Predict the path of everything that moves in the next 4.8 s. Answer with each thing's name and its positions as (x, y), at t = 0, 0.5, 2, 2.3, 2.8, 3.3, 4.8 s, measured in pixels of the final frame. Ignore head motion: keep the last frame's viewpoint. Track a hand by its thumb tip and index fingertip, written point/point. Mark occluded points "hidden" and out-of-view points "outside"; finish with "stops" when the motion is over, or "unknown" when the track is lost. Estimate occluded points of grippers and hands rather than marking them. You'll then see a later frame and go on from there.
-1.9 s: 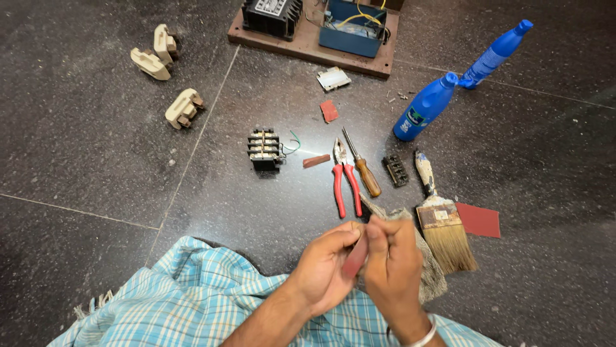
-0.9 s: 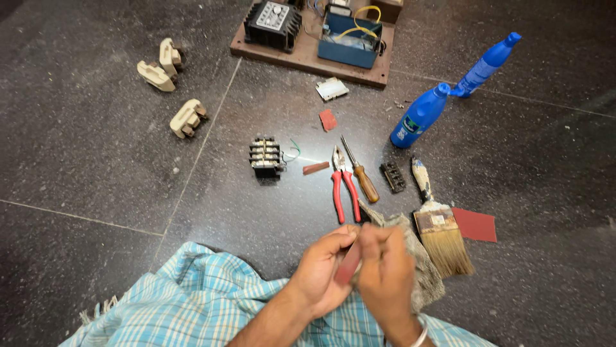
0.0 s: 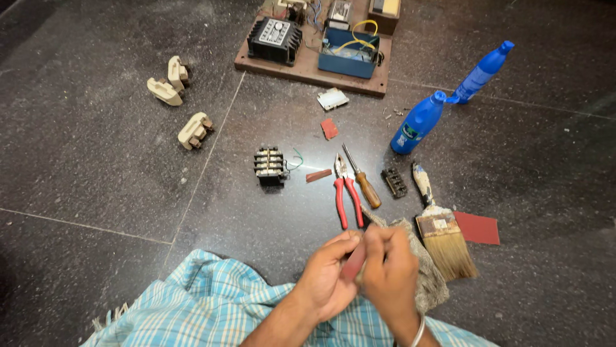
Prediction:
folded red sandpaper strip: (354, 260) (400, 246) (388, 258) (377, 257) (390, 247) (380, 251) (374, 241)
left hand: (354, 236)/(358, 242) (351, 231)/(354, 232) (364, 243)/(370, 234) (346, 232)/(355, 235) (343, 237)/(348, 249) (388, 264)/(372, 246) (359, 241)/(356, 248)
right hand: (372, 233)/(374, 236) (427, 220)/(416, 223) (372, 242)/(373, 238) (384, 229)/(380, 229) (388, 219)/(385, 224) (385, 228)/(382, 232) (373, 251)/(374, 232)

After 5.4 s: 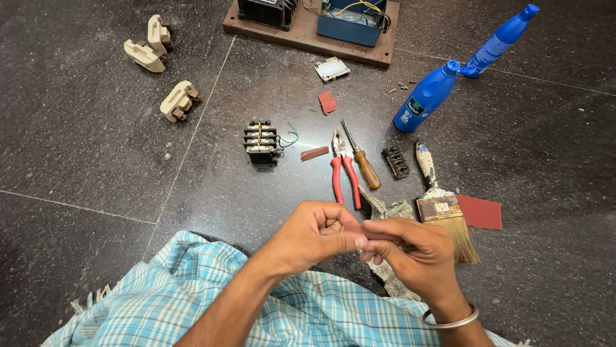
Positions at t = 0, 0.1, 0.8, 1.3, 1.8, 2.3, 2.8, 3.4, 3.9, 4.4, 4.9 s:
folded red sandpaper strip: (370, 232) (367, 232) (370, 232) (370, 232) (379, 229) (384, 218) (366, 232) (357, 230) (365, 226) (364, 220) (387, 231)
small metal contact piece: (359, 251) (359, 251) hidden hidden hidden hidden hidden hidden hidden hidden (369, 226)
left hand: (361, 240)/(359, 242) (360, 240)/(359, 241) (364, 247)/(357, 235) (364, 243)/(356, 239) (359, 235)/(348, 235) (352, 212)/(366, 220) (308, 193)/(348, 195) (312, 206)/(349, 189) (341, 206)/(349, 185) (358, 222)/(364, 223) (363, 229)/(370, 221)
right hand: (368, 242)/(366, 224) (370, 241)/(366, 221) (369, 234)/(365, 225) (367, 232)/(366, 224) (370, 233)/(373, 224) (388, 220)/(374, 216) (364, 234)/(366, 221) (353, 228)/(352, 217) (367, 221)/(357, 214) (366, 226)/(368, 216) (389, 232)/(404, 203)

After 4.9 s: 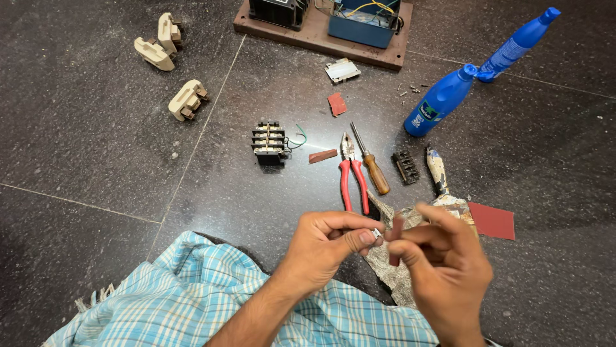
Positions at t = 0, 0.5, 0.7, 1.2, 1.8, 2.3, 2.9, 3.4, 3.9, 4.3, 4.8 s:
folded red sandpaper strip: (396, 239) (376, 223) (375, 227) (375, 232) (374, 220) (372, 220) (364, 240) (365, 237) (363, 236) (369, 222) (376, 222)
left hand: (371, 236)/(378, 227) (373, 237)/(377, 234) (371, 240)/(377, 237) (367, 232)/(374, 228) (370, 243)/(374, 241) (370, 244)/(374, 242) (356, 241)/(360, 237) (356, 235)/(362, 233) (355, 233)/(360, 230) (364, 243)/(370, 240) (369, 245)/(373, 242)
right hand: (398, 240)/(414, 210) (381, 231)/(384, 222) (379, 234)/(383, 228) (378, 237)/(382, 232) (378, 227)/(380, 224) (377, 230)/(379, 226) (366, 245)/(370, 242) (368, 244)/(372, 241) (364, 245)/(367, 242) (374, 227)/(374, 220) (383, 222)/(385, 217)

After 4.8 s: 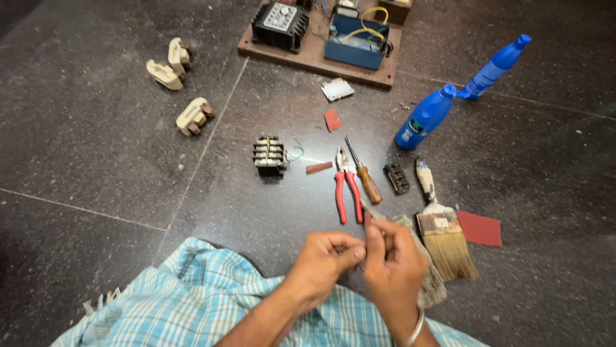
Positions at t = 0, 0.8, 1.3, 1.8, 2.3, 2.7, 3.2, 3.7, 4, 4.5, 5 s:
folded red sandpaper strip: (368, 229) (432, 242) (369, 237) (362, 249) (359, 250) (364, 230) (372, 219) (418, 231) (409, 244) (386, 263) (372, 241)
small metal contact piece: hidden (362, 248) hidden hidden hidden hidden hidden (367, 254) (371, 262) hidden hidden
left hand: (363, 252)/(367, 250) (355, 248)/(365, 247) (368, 262)/(371, 260) (361, 262)/(361, 261) (355, 251)/(358, 249) (359, 250)/(362, 251) (364, 255)/(368, 255) (360, 254)/(371, 252) (361, 255)/(368, 254) (355, 242)/(357, 244) (361, 248)/(363, 246)
right hand: (374, 230)/(376, 225) (444, 233)/(435, 230) (374, 243)/(377, 235) (370, 242)/(371, 236) (368, 244)/(370, 237) (370, 248)/(371, 242) (380, 222)/(380, 217) (431, 218)/(414, 217) (420, 232)/(410, 230) (393, 253)/(392, 246) (375, 245)/(379, 239)

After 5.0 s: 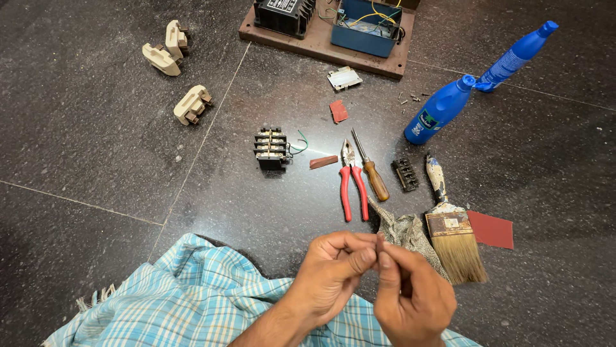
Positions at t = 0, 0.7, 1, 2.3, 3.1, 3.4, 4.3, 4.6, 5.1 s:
folded red sandpaper strip: (380, 246) (376, 247) (375, 250) (433, 219) (380, 234) (383, 230) (385, 232) (385, 235) (383, 238)
left hand: (368, 252)/(370, 250) (364, 251)/(367, 247) (364, 255)/(366, 250) (331, 231)/(336, 226) (369, 237)/(374, 232) (371, 240)/(377, 230) (373, 238)/(376, 232) (371, 237)/(375, 234) (373, 239)/(373, 237)
right hand: (383, 250)/(388, 244) (381, 252)/(384, 243) (380, 253)/(381, 244) (439, 212)/(432, 206) (386, 237)/(385, 227) (387, 236)/(386, 226) (390, 238)/(392, 230) stops

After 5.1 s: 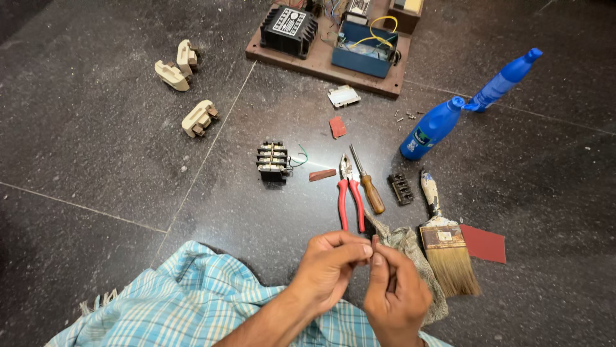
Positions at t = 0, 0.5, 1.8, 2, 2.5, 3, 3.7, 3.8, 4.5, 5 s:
folded red sandpaper strip: (374, 246) (388, 240) (406, 232) (387, 251) (384, 250) (377, 247) (378, 242) (375, 247) (380, 235) (382, 241)
left hand: (365, 247)/(365, 244) (354, 235)/(360, 236) (376, 249)/(374, 248) (376, 248)/(378, 245) (371, 252)/(377, 248) (366, 248)/(369, 244) (366, 252)/(368, 244) (366, 250)/(369, 244) (366, 251)/(368, 246) (368, 255)/(370, 247)
right hand: (379, 247)/(382, 240) (394, 244)/(394, 235) (417, 234)/(413, 229) (393, 259)/(392, 249) (391, 255)/(390, 245) (384, 253)/(385, 243) (383, 252)/(385, 244) (382, 253)/(382, 244) (386, 245)/(386, 236) (388, 249)/(388, 240)

